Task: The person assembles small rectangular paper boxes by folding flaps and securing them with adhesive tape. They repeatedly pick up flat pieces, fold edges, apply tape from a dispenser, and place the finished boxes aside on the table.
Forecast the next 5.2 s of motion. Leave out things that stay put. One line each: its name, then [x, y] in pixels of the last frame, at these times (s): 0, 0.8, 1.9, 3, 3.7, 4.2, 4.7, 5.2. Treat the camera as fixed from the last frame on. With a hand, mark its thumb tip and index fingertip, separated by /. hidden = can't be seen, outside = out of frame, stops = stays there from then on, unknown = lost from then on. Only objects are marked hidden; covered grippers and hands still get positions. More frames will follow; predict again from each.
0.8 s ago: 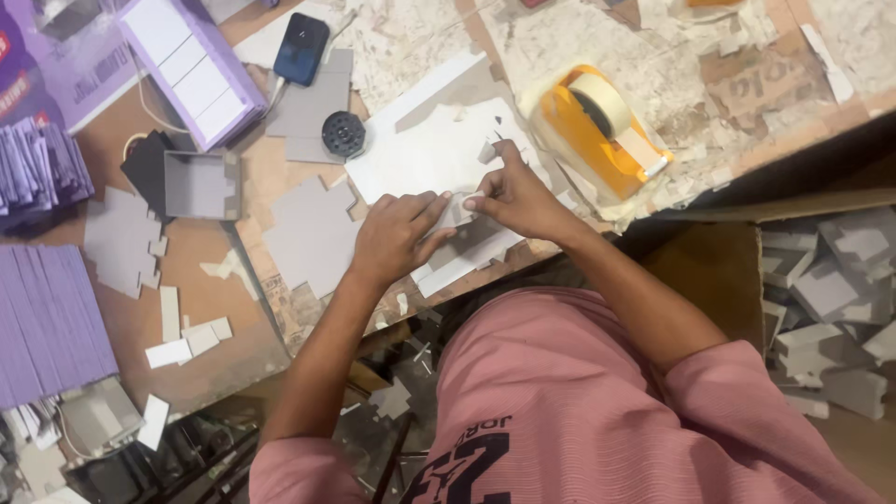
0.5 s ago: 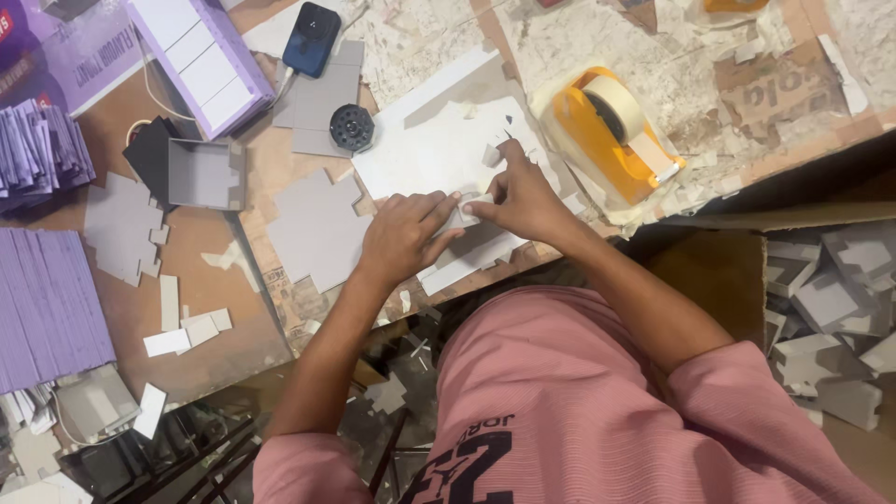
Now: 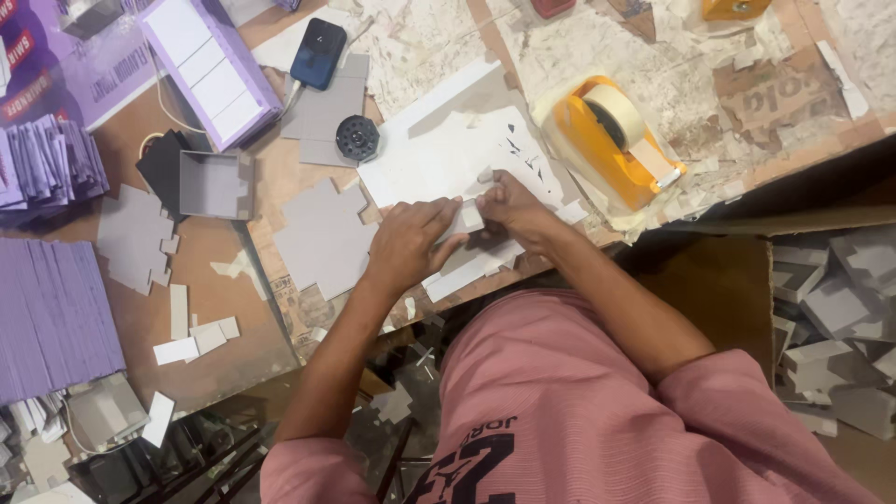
small grey cardboard box: [463, 220] [446, 230] [471, 224] [470, 220] [485, 214] [500, 222] stops
left hand: [466, 240]/[459, 199] [444, 192]/[403, 181] [482, 247]/[485, 202] [484, 241]/[481, 194] [496, 279]/[495, 258] [498, 237]/[509, 203] stops
right hand: [473, 203]/[483, 187] [477, 277]/[489, 225] [501, 212]/[507, 183] [488, 218]/[489, 206] [518, 232]/[518, 188] [620, 194]/[641, 161] [667, 188]/[657, 184] [702, 191]/[733, 153]

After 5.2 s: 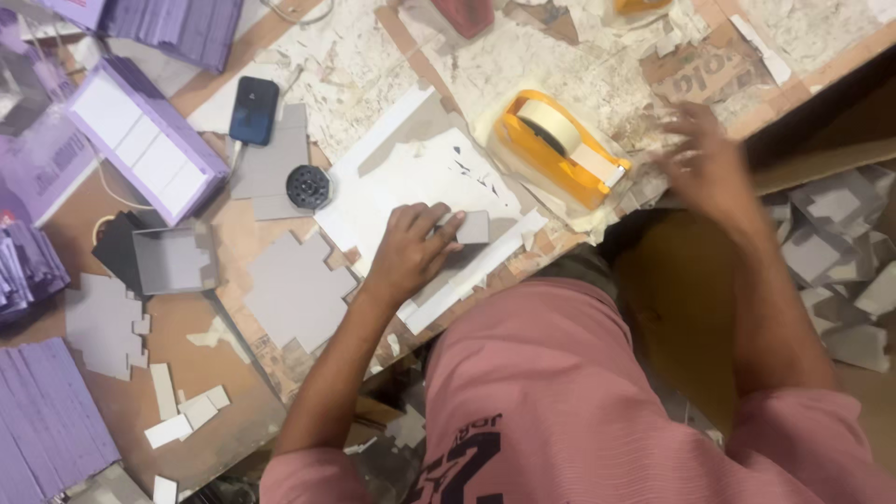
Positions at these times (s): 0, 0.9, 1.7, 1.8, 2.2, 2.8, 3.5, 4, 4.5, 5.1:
left hand: [458, 247]/[465, 213] [464, 249]/[469, 217] [466, 249]/[469, 214] [465, 251]/[469, 215] [471, 254]/[472, 215] [446, 222]/[410, 196] [470, 266]/[479, 226] [473, 265]/[465, 202] [470, 267]/[460, 196] [361, 287]/[351, 259]
right hand: [646, 163]/[668, 121] [700, 162]/[719, 122] [488, 227]/[500, 148] [484, 231]/[497, 155] [496, 232]/[480, 183] [484, 268]/[484, 208] [508, 245]/[503, 221] [470, 241]/[478, 214] [494, 245]/[482, 238] [733, 255]/[738, 228]

